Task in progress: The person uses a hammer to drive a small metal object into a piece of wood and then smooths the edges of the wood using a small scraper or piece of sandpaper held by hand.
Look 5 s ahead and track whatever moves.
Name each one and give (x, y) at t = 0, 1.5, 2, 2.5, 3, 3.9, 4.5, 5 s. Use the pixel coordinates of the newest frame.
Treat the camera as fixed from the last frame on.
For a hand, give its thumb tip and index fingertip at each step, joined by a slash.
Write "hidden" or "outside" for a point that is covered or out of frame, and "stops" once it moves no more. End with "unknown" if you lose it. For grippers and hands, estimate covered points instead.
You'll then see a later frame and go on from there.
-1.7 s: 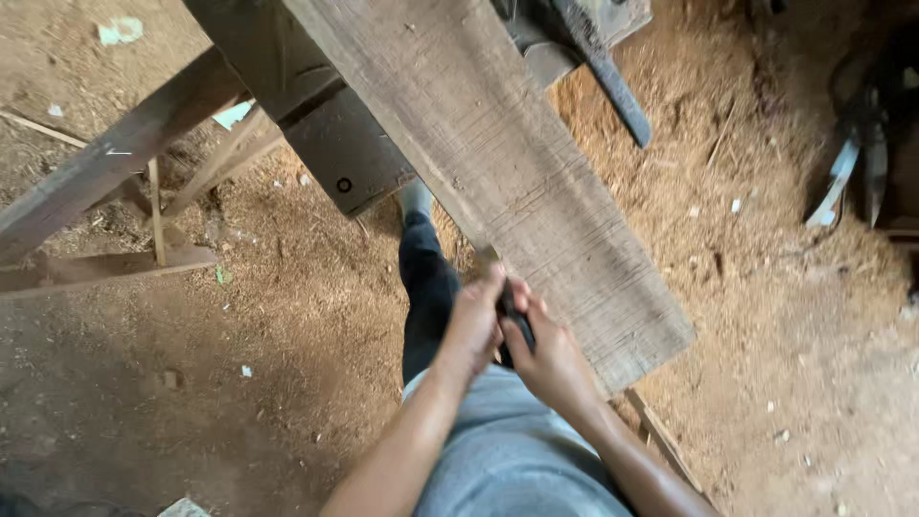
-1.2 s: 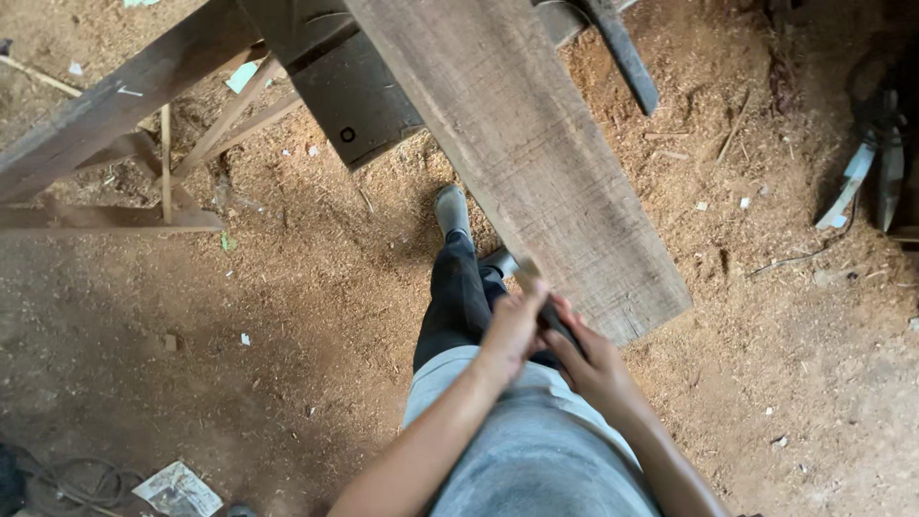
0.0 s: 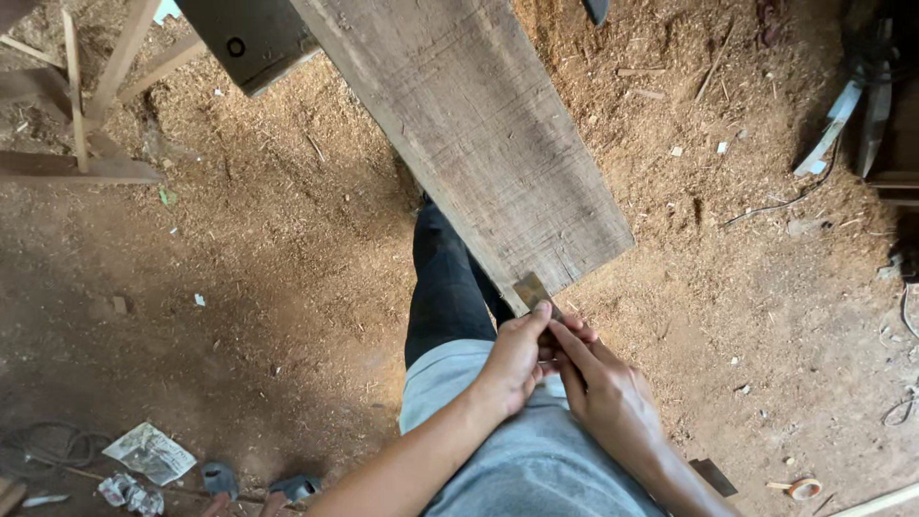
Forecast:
black-handled chisel: (554, 316) (554, 308) (527, 270) (548, 294) (523, 258) (493, 212) stops
left hand: (539, 296)/(571, 317) (536, 277)/(567, 297) (531, 260)/(562, 282) (526, 260)/(554, 278) (525, 243)/(550, 266) (492, 206)/(517, 223) (488, 215)/(507, 243) (485, 214)/(513, 224)
right hand: (555, 350)/(549, 312) (553, 331)/(548, 294) (543, 311)/(539, 275) (546, 315)/(543, 279) (538, 297)/(538, 261) (507, 252)/(507, 222) (497, 243)/(501, 211) (494, 227)/(495, 185)

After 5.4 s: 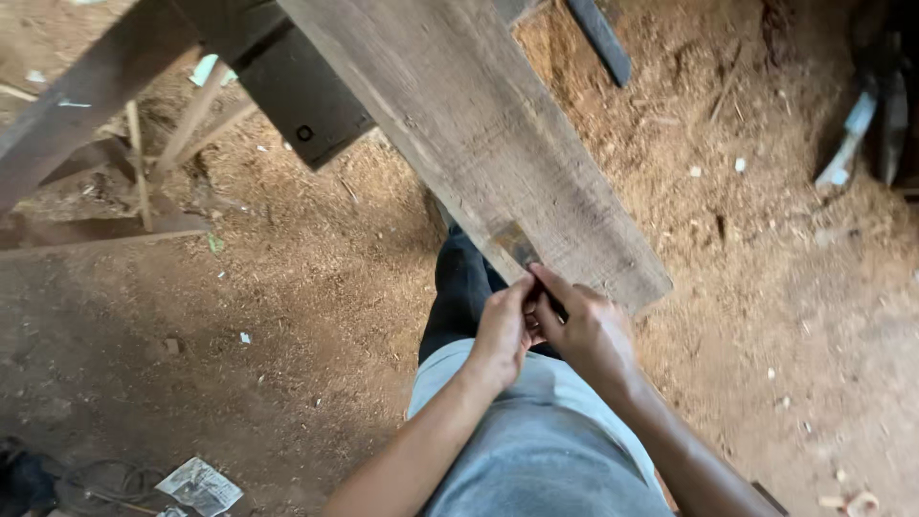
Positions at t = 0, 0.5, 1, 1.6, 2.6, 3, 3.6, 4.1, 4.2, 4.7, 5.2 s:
black-handled chisel: (536, 274) (498, 221) (489, 224) (552, 338) (571, 419) (563, 406) (559, 403) (566, 402) (560, 397) (576, 411) (550, 370)
left hand: (521, 263)/(538, 280) (500, 243)/(522, 247) (489, 238)/(508, 246) (538, 328)/(561, 348) (566, 385)/(575, 401) (559, 382)/(567, 398) (554, 378)/(569, 409) (554, 371)/(567, 401) (552, 375)/(565, 404) (558, 370)/(575, 394) (544, 357)/(564, 377)
right hand: (527, 275)/(526, 241) (518, 261)/(513, 230) (499, 260)/(487, 215) (550, 363)/(568, 317) (567, 432)/(584, 407) (558, 433)/(572, 409) (559, 429)/(559, 417) (559, 419)/(557, 410) (560, 425)/(558, 417) (571, 413)/(565, 396) (561, 401)/(549, 387)

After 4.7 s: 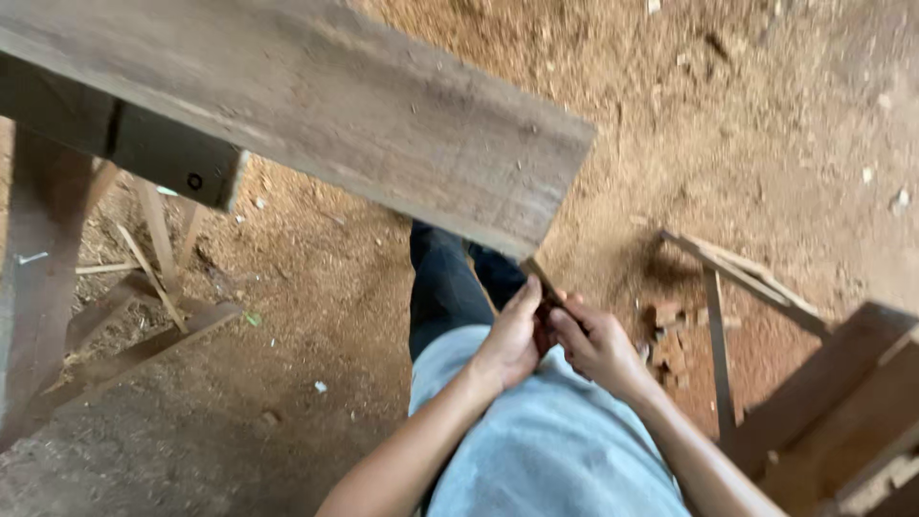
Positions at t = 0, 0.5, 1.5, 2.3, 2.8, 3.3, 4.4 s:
black-handled chisel: (553, 294) (503, 268) (484, 260) (445, 240) (467, 243) (477, 244) (452, 241)
left hand: (518, 265)/(547, 278) (493, 259)/(525, 267) (457, 247)/(467, 254) (430, 232)/(445, 247) (449, 234)/(465, 249) (445, 226)/(462, 239) (428, 225)/(445, 238)
right hand: (542, 299)/(534, 286) (521, 292)/(509, 285) (481, 276)/(474, 292) (452, 260)/(458, 288) (475, 245)/(490, 280) (456, 234)/(469, 269) (443, 237)/(453, 269)

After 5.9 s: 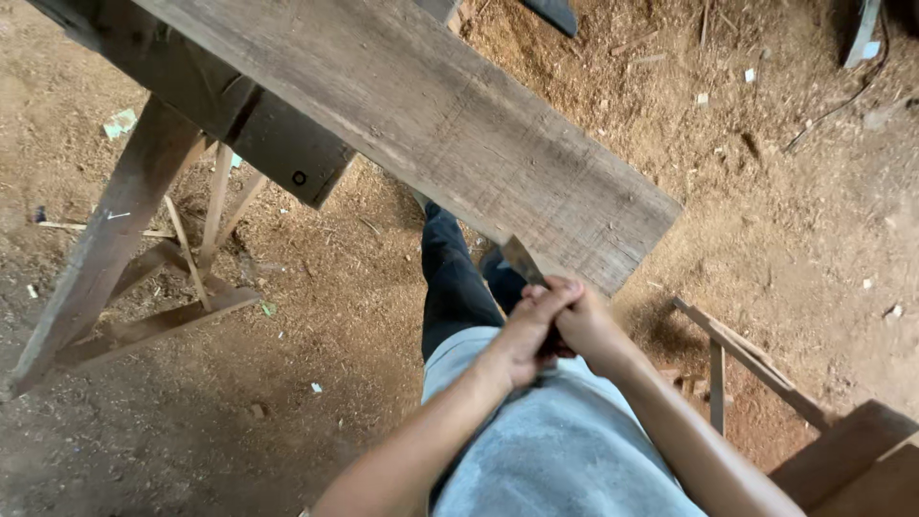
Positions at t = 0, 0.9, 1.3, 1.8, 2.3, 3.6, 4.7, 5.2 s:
black-handled chisel: (540, 283) (563, 310) (542, 288) (510, 263) (428, 205) (363, 155) (354, 161) (521, 293)
left hand: (566, 286)/(571, 301) (600, 306)/(604, 320) (582, 288)/(586, 306) (534, 254)/(537, 270) (418, 221)/(455, 239) (378, 179)/(370, 200) (380, 183)/(391, 152) (506, 291)/(540, 274)
right hand: (543, 300)/(524, 294) (576, 323)/(556, 314) (556, 299)/(535, 301) (509, 259)/(491, 266) (442, 211)/(433, 225) (381, 188)/(369, 150) (390, 218)/(399, 212) (528, 320)/(548, 301)

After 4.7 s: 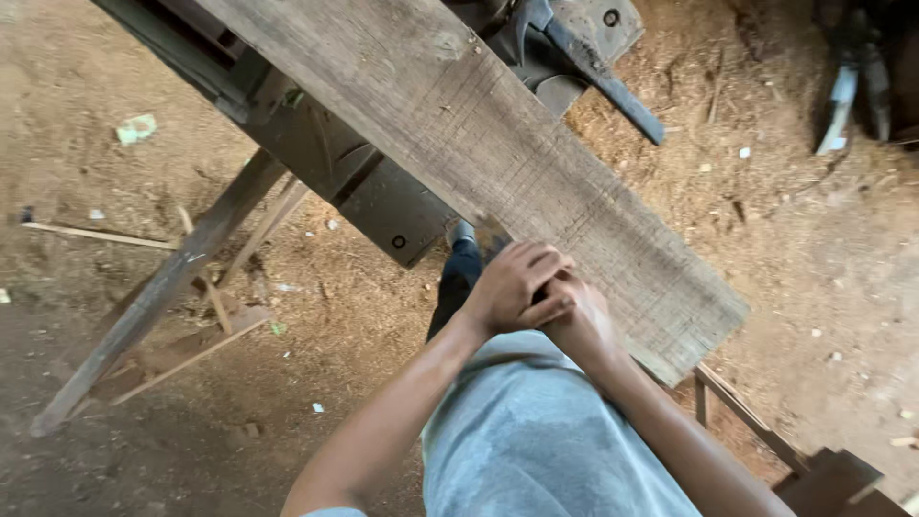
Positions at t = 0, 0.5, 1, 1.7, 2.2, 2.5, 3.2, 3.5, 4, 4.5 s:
black-handled chisel: (517, 267) (664, 398) (691, 431) (677, 434) (686, 428) (686, 420) (671, 404) (653, 389) (566, 263) (519, 183)
black claw hammer: (589, 69) (589, 69) (589, 69) (589, 69) (589, 69) (589, 69) (589, 69) (589, 69) (570, 76) (605, 82)
left hand: (576, 312)/(572, 275) (652, 396)/(684, 385) (686, 435)/(705, 422) (677, 431)/(680, 427) (683, 432)/(701, 426) (682, 429)/(707, 415) (668, 415)/(706, 401) (653, 397)/(681, 381) (582, 280)/(575, 257) (545, 200)/(530, 185)
right hand: (539, 317)/(543, 309) (674, 425)/(682, 404) (690, 445)/(697, 433) (671, 448)/(673, 441) (678, 440)/(680, 430) (681, 437)/(682, 427) (659, 413)/(673, 402) (662, 415)/(673, 379) (607, 88)/(627, 48) (594, 68)/(605, 43)

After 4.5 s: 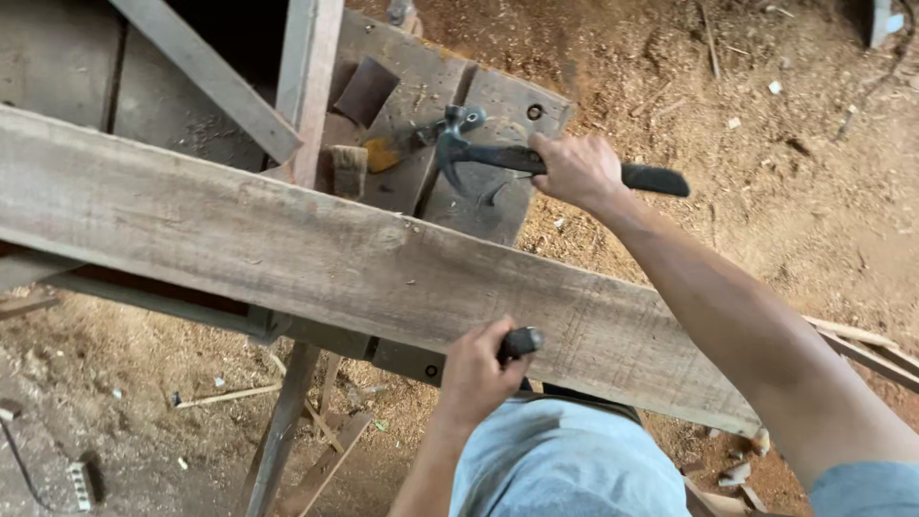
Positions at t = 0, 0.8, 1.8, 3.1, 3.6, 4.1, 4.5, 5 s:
black-handled chisel: (507, 346) (811, 308) (831, 372) (835, 378) (831, 377) (828, 382) (819, 385) (828, 388)
black claw hammer: (560, 165) outside outside outside outside outside outside outside
left hand: (533, 353)/(516, 343) (823, 335)/(830, 315) (829, 399)/(841, 375) (836, 408)/(838, 391) (837, 409)/(837, 383) (818, 399)/(840, 391) (822, 414)/(826, 389) (827, 420)/(833, 394)
right hand: (539, 181)/(539, 155) outside outside outside outside outside outside outside

